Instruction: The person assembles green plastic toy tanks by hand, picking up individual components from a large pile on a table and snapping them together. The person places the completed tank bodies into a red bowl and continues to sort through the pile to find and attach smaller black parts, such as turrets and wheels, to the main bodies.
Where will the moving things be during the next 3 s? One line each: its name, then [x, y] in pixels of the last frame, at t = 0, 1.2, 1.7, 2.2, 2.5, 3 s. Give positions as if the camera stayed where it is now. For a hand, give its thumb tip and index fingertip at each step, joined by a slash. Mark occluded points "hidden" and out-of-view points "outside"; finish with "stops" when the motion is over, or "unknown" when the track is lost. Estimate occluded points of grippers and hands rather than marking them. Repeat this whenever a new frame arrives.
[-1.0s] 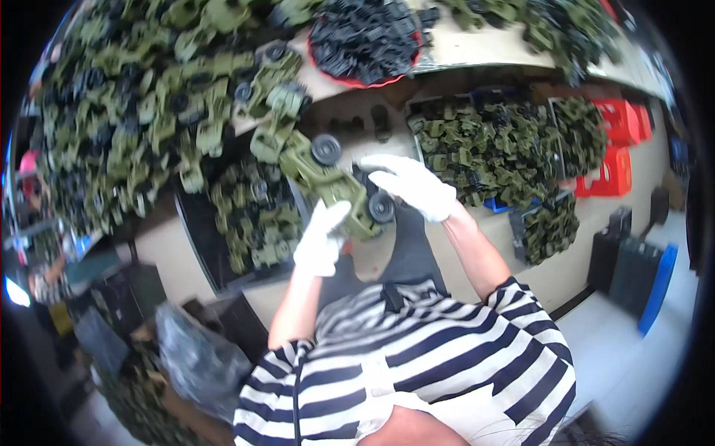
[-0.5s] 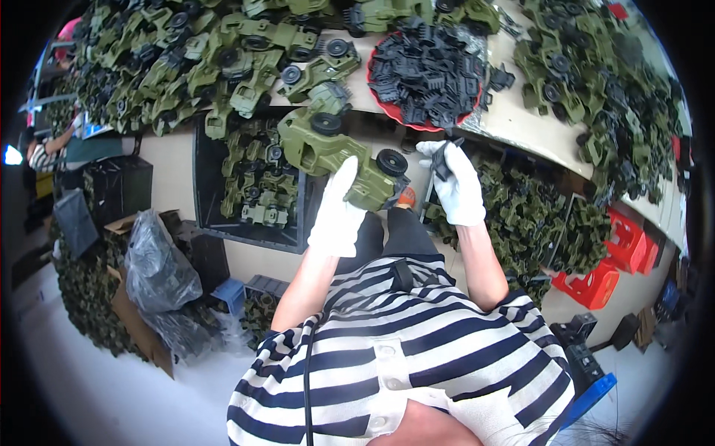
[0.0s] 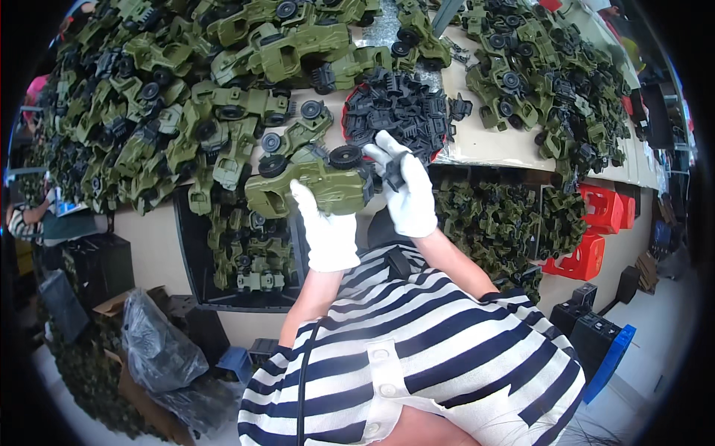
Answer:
large green toy jeep: [309, 187] [304, 49] stops
small black plastic part: [394, 169] [511, 104] [426, 150] [384, 194] [363, 191] [378, 192]
green toy truck with black grille: [309, 155] [309, 155] [309, 155] [309, 155] [309, 155] [295, 183]
left hand: [292, 187]/[313, 165] [436, 138]/[432, 130] [420, 158]/[418, 146] [379, 207]/[372, 195] [302, 214]/[267, 188] [301, 214]/[276, 190]
right hand: [405, 157]/[383, 137] [529, 92]/[521, 88] [435, 181]/[439, 143] [389, 212]/[383, 176] [363, 198]/[357, 179] [376, 198]/[374, 179]

